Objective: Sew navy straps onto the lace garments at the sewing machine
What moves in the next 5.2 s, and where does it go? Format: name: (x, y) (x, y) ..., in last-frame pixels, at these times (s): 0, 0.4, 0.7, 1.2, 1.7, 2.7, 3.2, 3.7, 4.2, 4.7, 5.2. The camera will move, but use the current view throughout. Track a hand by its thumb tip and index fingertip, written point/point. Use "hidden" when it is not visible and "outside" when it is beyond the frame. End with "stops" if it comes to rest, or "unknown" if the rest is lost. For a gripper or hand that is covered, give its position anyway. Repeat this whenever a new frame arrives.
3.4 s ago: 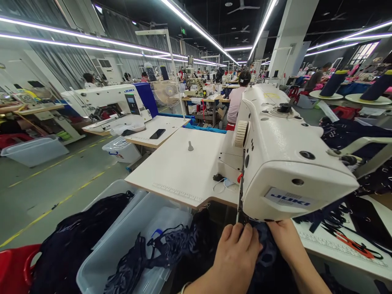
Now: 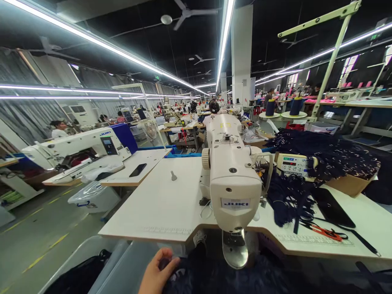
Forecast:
navy lace garment: (205, 276) outside outside outside outside outside outside outside outside outside outside
navy strap with slider: hidden hidden (250, 267) (249, 273) (254, 277) (263, 258) (276, 279) (280, 292) (258, 256) (253, 252) (266, 270)
left hand: (182, 255)/(173, 261) (227, 268)/(234, 259) (244, 274)/(248, 272) (241, 281)/(245, 286) outside (250, 287)/(239, 283) (251, 284)/(247, 285) (246, 286)/(251, 290) (254, 282)/(244, 278) (249, 279)/(239, 272) (246, 287)/(242, 286)

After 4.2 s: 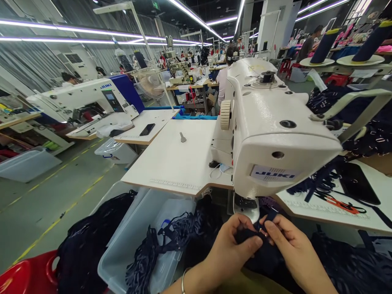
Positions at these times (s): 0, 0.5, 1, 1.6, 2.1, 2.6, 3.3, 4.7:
navy lace garment: (266, 258) (264, 259) (262, 261) (263, 263) (259, 255) (262, 245) (265, 238) (264, 235)
navy strap with slider: (269, 219) (265, 215) (278, 232) (282, 242) (265, 215) (262, 205) hidden hidden
left hand: (264, 240)/(252, 234) (260, 237)/(249, 229) (254, 240)/(251, 241) (258, 247)/(249, 249) (250, 232)/(244, 230) (243, 229)/(250, 219) (252, 225)/(253, 210) (252, 223)/(248, 202)
right hand: (263, 221)/(264, 233) (262, 220)/(258, 225) (261, 235)/(263, 240) (265, 241)/(268, 253) (256, 222)/(254, 223) (252, 207)/(254, 200) (254, 191)/(249, 188) (254, 187)/(250, 192)

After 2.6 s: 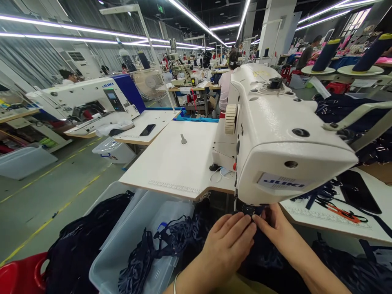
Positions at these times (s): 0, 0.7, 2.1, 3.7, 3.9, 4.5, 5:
navy lace garment: (265, 255) (268, 247) (267, 244) (211, 227) (256, 236) (260, 246) (261, 251)
left hand: (246, 237)/(253, 226) (254, 232)/(255, 217) (254, 230)/(250, 209) (174, 207)/(177, 203) (216, 233)/(220, 220) (259, 261)/(248, 250) outside/(256, 231)
right hand: (254, 214)/(256, 206) (256, 197)/(251, 194) (256, 193)/(251, 197) unknown

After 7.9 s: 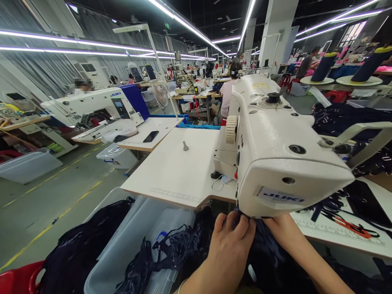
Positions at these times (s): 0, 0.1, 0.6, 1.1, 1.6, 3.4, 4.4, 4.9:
navy lace garment: (266, 253) (268, 254) (268, 256) (267, 254) (268, 252) outside stops
navy lace garment: hidden hidden hidden hidden hidden (296, 283) (251, 231) (256, 243)
navy strap with slider: hidden hidden hidden hidden hidden hidden (307, 200) (370, 172)
left hand: (248, 230)/(253, 219) (249, 231)/(254, 219) (256, 253)/(260, 229) (256, 246)/(257, 225) (255, 244)/(257, 225) (289, 264)/(284, 270) (263, 242)/(266, 230) (260, 243)/(268, 233)
right hand: (260, 210)/(256, 214) (260, 208)/(260, 219) (261, 214)/(263, 220) (261, 210)/(264, 220) (261, 211)/(260, 218) (305, 263)/(300, 273) (309, 204)/(301, 207) (367, 166)/(338, 167)

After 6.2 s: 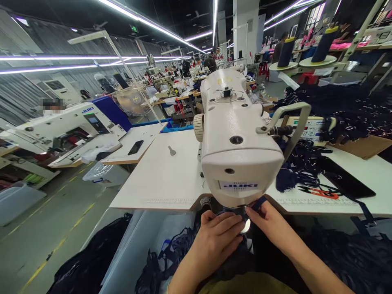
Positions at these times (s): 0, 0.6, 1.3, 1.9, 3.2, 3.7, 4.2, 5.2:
navy lace garment: (239, 253) (239, 250) (251, 252) (252, 249) (252, 248) (249, 247) (254, 244) (254, 235)
left hand: (240, 235)/(247, 225) (243, 235)/(249, 224) (250, 232)/(245, 215) (250, 232)/(243, 214) (251, 229)/(243, 213) (248, 231)/(239, 212) (250, 235)/(242, 215) (250, 231)/(241, 212)
right hand: (246, 206)/(246, 206) (245, 206)/(245, 204) (243, 196)/(238, 191) (240, 196)/(238, 195) unknown

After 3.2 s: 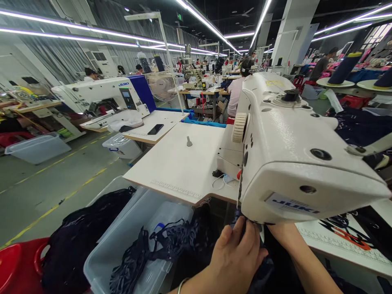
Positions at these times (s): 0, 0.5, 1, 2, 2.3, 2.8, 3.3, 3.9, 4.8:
navy lace garment: (263, 268) (261, 266) (263, 264) (266, 255) (260, 249) (258, 246) (263, 275) (262, 265) (267, 267)
left hand: (265, 248)/(259, 227) (262, 249)/(255, 225) (263, 253)/(257, 229) (266, 249)/(257, 226) (261, 245)/(257, 225) (262, 246)/(263, 228) (267, 286)/outside (251, 252)/(262, 236) (255, 244)/(259, 226)

